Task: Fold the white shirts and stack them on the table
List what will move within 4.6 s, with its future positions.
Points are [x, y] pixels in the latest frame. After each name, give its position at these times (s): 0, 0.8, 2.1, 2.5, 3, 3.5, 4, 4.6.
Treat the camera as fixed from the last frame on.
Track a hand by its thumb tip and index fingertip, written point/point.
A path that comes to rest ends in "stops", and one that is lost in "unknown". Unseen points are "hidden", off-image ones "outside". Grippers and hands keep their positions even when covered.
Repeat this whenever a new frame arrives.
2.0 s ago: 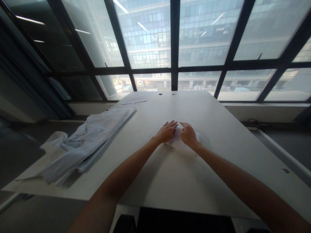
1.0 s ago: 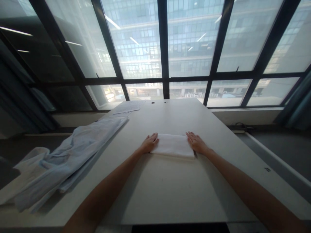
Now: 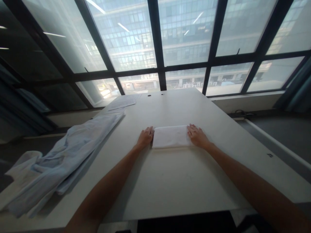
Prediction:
folded white shirt: [171, 137] [174, 135] [196, 103] stops
left hand: [152, 130]/[153, 127] [150, 127]/[152, 125] [155, 128]/[156, 126] [155, 129]/[156, 126] [155, 129]/[156, 126] [155, 132]/[157, 129] [156, 135]/[158, 133] [121, 138]/[124, 133]
right hand: [189, 132]/[188, 127] [172, 149]/[166, 142] [194, 107]/[195, 107] [196, 107]/[199, 104] [197, 115]/[201, 114] [188, 128]/[190, 127] [173, 138]/[172, 135] [173, 138]/[171, 136]

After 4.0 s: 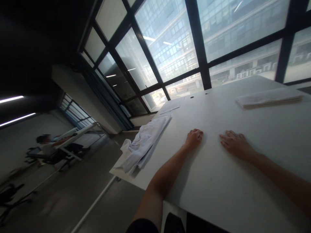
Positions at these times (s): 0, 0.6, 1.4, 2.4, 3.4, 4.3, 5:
white collared shirt: [141, 139] [141, 139] [146, 137] [207, 144] [215, 136] [216, 135] [216, 150]
left hand: [201, 136]/[203, 133] [171, 135]/[172, 131] [161, 134]/[162, 139] [199, 133]/[201, 129] [206, 138]/[205, 133] [202, 141]/[204, 135] [201, 141]/[202, 140]
right hand: [223, 141]/[221, 138] [223, 141]/[220, 138] [223, 141]/[221, 138] [219, 137]/[215, 132] [227, 131]/[226, 125] [261, 125]/[258, 124] [245, 127]/[247, 133]

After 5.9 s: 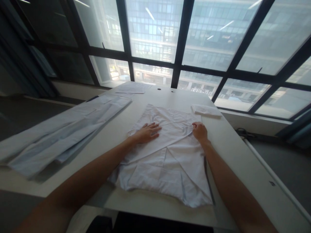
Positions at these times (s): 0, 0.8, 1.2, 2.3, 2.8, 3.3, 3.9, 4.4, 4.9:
white collared shirt: [166, 149] [163, 141] [164, 132] [161, 132] [161, 132] [161, 132] [165, 131] stops
left hand: [159, 135]/[162, 128] [152, 139]/[148, 128] [153, 129]/[153, 122] [117, 109]/[116, 104] [128, 116]/[128, 118] [119, 109]/[121, 102] [150, 132]/[152, 126] stops
right hand: [196, 126]/[193, 124] [173, 139]/[178, 132] [179, 129]/[177, 124] [178, 130]/[177, 131] [188, 126]/[185, 126] [188, 127]/[186, 124] [214, 136]/[214, 131] [197, 129]/[196, 130] [235, 134]/[238, 127]

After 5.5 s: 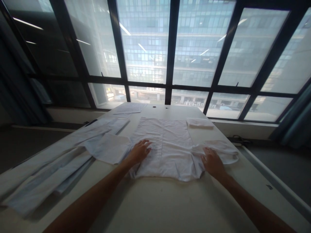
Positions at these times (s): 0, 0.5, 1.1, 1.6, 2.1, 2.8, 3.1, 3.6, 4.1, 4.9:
left hand: [150, 149]/[152, 144] [145, 165]/[144, 166] [159, 150]/[163, 146] [163, 155]/[166, 148] [164, 155]/[166, 148] unknown
right hand: [201, 156]/[200, 150] [173, 171]/[168, 158] [169, 149]/[165, 144] [168, 152]/[171, 144] [181, 148]/[183, 142] [172, 153]/[173, 146] [173, 153]/[175, 145] [176, 152]/[178, 145] stops

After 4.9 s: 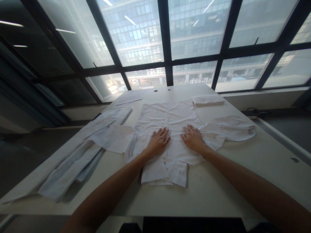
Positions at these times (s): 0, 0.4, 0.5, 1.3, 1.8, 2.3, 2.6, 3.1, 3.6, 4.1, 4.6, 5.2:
left hand: [169, 138]/[169, 130] [155, 132]/[153, 126] [154, 132]/[152, 126] [154, 131]/[151, 126] [163, 136]/[163, 129] stops
right hand: [183, 135]/[184, 127] [183, 135]/[184, 127] [183, 135]/[184, 127] [183, 135]/[184, 127] [183, 135]/[185, 127] [186, 131]/[189, 126] [190, 131]/[192, 125] stops

